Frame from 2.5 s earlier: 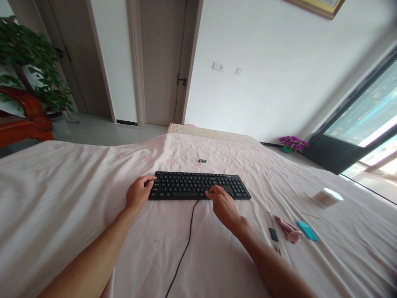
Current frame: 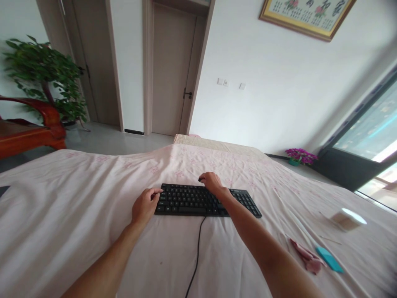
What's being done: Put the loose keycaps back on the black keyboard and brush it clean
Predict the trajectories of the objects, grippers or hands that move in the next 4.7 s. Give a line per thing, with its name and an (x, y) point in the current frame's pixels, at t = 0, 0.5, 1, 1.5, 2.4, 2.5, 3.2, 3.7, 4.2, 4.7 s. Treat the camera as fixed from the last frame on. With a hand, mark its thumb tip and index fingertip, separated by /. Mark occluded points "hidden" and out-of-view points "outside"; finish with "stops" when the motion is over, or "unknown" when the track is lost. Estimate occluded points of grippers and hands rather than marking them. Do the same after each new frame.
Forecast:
right hand: (203, 180)/(200, 179) (224, 198)/(219, 195) (226, 203)/(221, 199) (224, 211)/(219, 210) (222, 211)/(219, 212) (222, 211)/(220, 212) (228, 190)/(221, 187) (216, 174)/(212, 170) (209, 177)/(207, 177) (208, 179)/(205, 177)

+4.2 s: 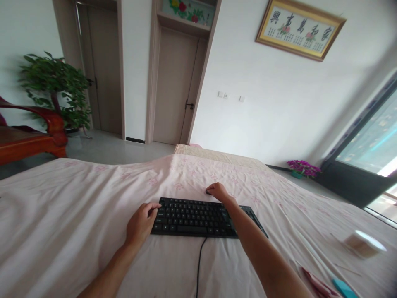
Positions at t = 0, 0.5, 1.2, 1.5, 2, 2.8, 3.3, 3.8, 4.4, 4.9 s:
black keycap: (208, 192) (209, 196) (214, 206) (225, 215) hidden hidden hidden hidden hidden hidden
right hand: (210, 191)/(207, 190) (209, 194)/(206, 191) (214, 208)/(212, 203) (225, 216)/(221, 210) (238, 231)/(233, 227) (235, 234)/(230, 235) (235, 233)/(230, 233) (238, 237)/(229, 235) (239, 238)/(228, 234) (240, 240)/(227, 234)

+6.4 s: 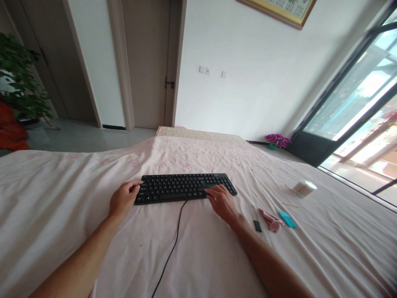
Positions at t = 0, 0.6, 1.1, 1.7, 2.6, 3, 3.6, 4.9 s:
black keycap: hidden hidden (198, 199) (190, 209) (189, 215) (191, 216) (190, 214) hidden
left hand: (138, 187)/(141, 183) (138, 187)/(141, 183) (180, 202)/(182, 193) (187, 213)/(190, 206) (186, 217)/(191, 210) (187, 218)/(195, 211) (186, 216)/(192, 208) (145, 186)/(145, 178)
right hand: (209, 195)/(205, 192) (208, 197)/(206, 196) (201, 199)/(199, 198) (193, 207)/(188, 212) (194, 218)/(187, 216) (195, 219)/(188, 218) (194, 216)/(190, 213) (209, 193)/(205, 192)

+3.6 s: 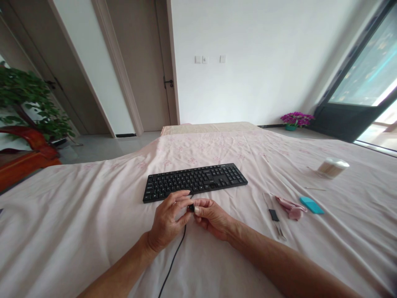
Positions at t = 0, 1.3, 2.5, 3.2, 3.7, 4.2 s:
left hand: (188, 210)/(192, 201) (149, 185)/(149, 177) (150, 186)/(152, 179) (150, 187)/(152, 180) (147, 184)/(146, 177) (148, 180)/(148, 179)
right hand: (194, 210)/(191, 206) (214, 185)/(210, 185) (217, 189)/(211, 190) (217, 192)/(211, 191) (222, 190)/(210, 186) (226, 187)/(214, 178)

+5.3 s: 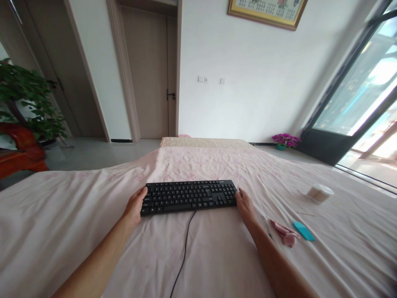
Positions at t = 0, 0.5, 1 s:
black wired keyboard: (190, 195) (202, 178) (205, 180)
left hand: (149, 187)/(151, 188) (166, 169)/(171, 173) (168, 179)/(164, 175)
right hand: (238, 192)/(238, 187) (238, 173)/(237, 174) (229, 183)/(231, 176)

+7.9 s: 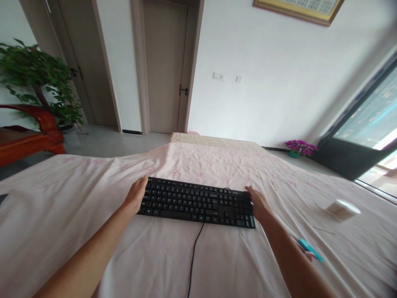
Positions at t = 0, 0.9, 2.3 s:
black wired keyboard: (197, 203) (188, 200) (200, 192)
left hand: (149, 175)/(153, 181) (146, 162)/(159, 174) (143, 159)/(157, 170)

